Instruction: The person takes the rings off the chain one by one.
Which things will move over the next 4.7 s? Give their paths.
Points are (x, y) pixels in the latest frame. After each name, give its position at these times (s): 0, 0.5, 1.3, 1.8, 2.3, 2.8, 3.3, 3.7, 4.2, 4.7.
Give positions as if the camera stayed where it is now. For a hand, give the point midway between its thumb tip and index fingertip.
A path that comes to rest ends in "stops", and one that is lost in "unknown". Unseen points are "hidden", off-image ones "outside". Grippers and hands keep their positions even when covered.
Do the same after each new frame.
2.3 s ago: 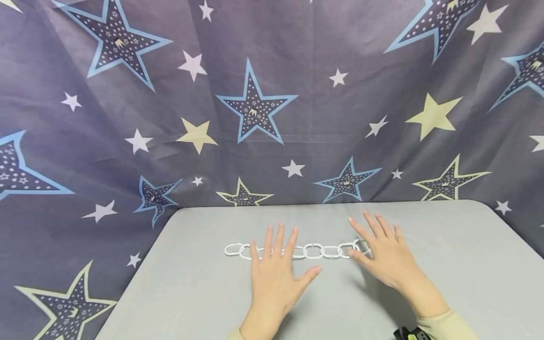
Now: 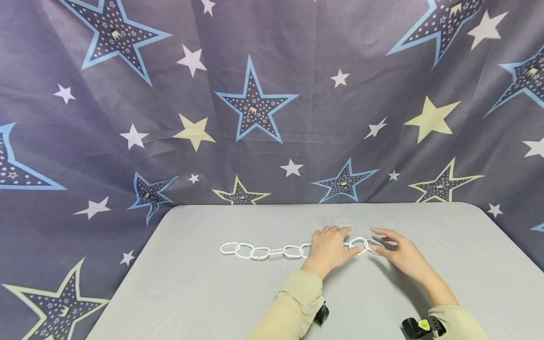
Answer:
white plastic ring: (374, 246) (375, 246) (373, 249) (373, 247) (371, 247) (370, 245) (366, 241) (361, 236) (356, 232) (351, 229)
white plastic ring: (359, 246) (359, 244) (359, 243) (360, 243) (358, 244) (356, 242) (351, 239) (349, 236) stops
white plastic ring: (345, 249) (345, 249) (345, 249) (345, 249) (346, 249) (346, 249) (341, 246) (338, 242) stops
right hand: (364, 237) (366, 238) (368, 244) (369, 247) (369, 245) (366, 240) (363, 237) (359, 233) (357, 226) (352, 224)

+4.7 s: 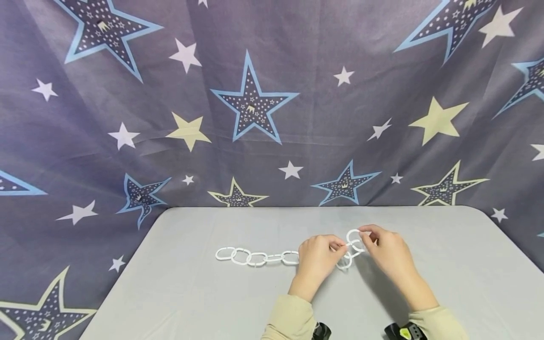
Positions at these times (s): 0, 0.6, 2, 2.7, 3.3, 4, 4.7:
white plastic ring: (356, 240) (356, 238) (374, 231) (373, 226) (366, 226) (370, 230) (369, 230)
right hand: (354, 230) (354, 228) (373, 222) (368, 217) (359, 219) (360, 224) (364, 223)

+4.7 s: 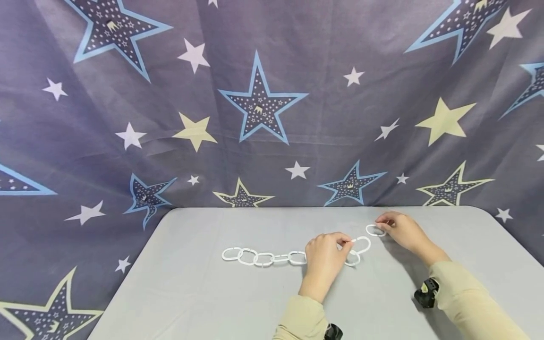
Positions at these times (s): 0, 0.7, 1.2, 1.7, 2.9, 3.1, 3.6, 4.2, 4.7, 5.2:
white plastic ring: (360, 246) (354, 248) (354, 247) (354, 245) (349, 240) (351, 242) (349, 246) (341, 251) (339, 256) (337, 256)
white plastic ring: (352, 259) (347, 259) (346, 258) (345, 257) (344, 252) (345, 252) (344, 253) (343, 256) (342, 254) (340, 252)
left hand: (346, 240) (340, 241) (339, 240) (339, 238) (336, 236) (337, 238) (337, 242) (330, 250) (328, 256) (327, 256)
right hand: (370, 223) (357, 234) (346, 243) (337, 248) stops

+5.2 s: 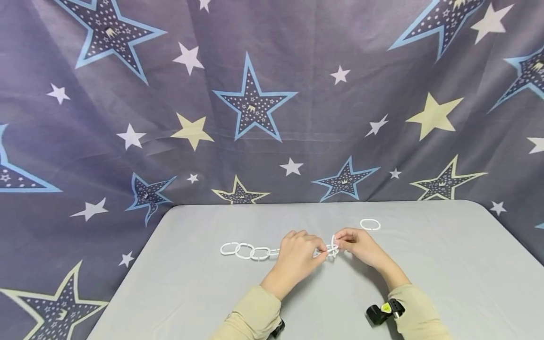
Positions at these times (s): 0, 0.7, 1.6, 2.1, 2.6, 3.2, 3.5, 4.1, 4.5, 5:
white plastic ring: (330, 249) (327, 248) (326, 248) (324, 245) (318, 235) (325, 226) (331, 223) (339, 223) stops
left hand: (320, 249) (317, 248) (314, 247) (311, 241) (312, 229) (319, 219) (322, 216) (329, 217) stops

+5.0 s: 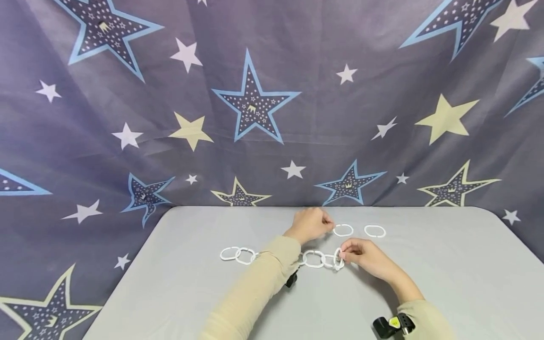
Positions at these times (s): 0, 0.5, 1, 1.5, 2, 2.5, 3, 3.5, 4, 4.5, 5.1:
white plastic ring: (338, 258) (339, 257) (341, 256) (340, 256) (340, 255) (336, 252) (334, 252) (333, 253) (334, 252) (336, 251) (345, 245)
left hand: (328, 224) (329, 235) (328, 251) (324, 261) (322, 263) (321, 258) (318, 256) stops
right hand: (333, 253) (334, 253) (336, 253) (335, 253) (334, 252) (333, 249) (332, 247) (332, 247) (333, 247) (334, 247) (344, 242)

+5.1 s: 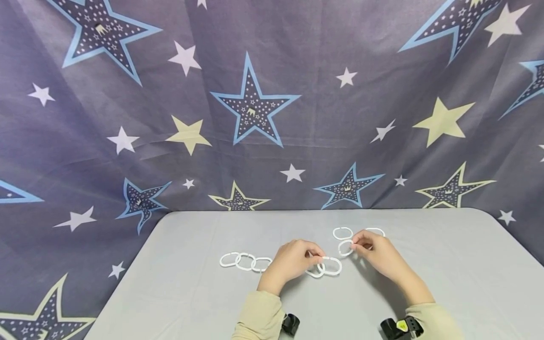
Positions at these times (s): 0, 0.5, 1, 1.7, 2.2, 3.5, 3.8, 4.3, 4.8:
white plastic ring: (346, 247) (359, 243) (371, 241) (379, 246) (383, 247) (377, 249) stops
left hand: (318, 258) (318, 257) (318, 257) (317, 256) (317, 256) (318, 255) (315, 252) (313, 250) (311, 250)
right hand: (345, 245) (356, 240) (369, 236) (374, 238) (376, 240) (369, 243) (370, 241) (366, 244) (352, 256)

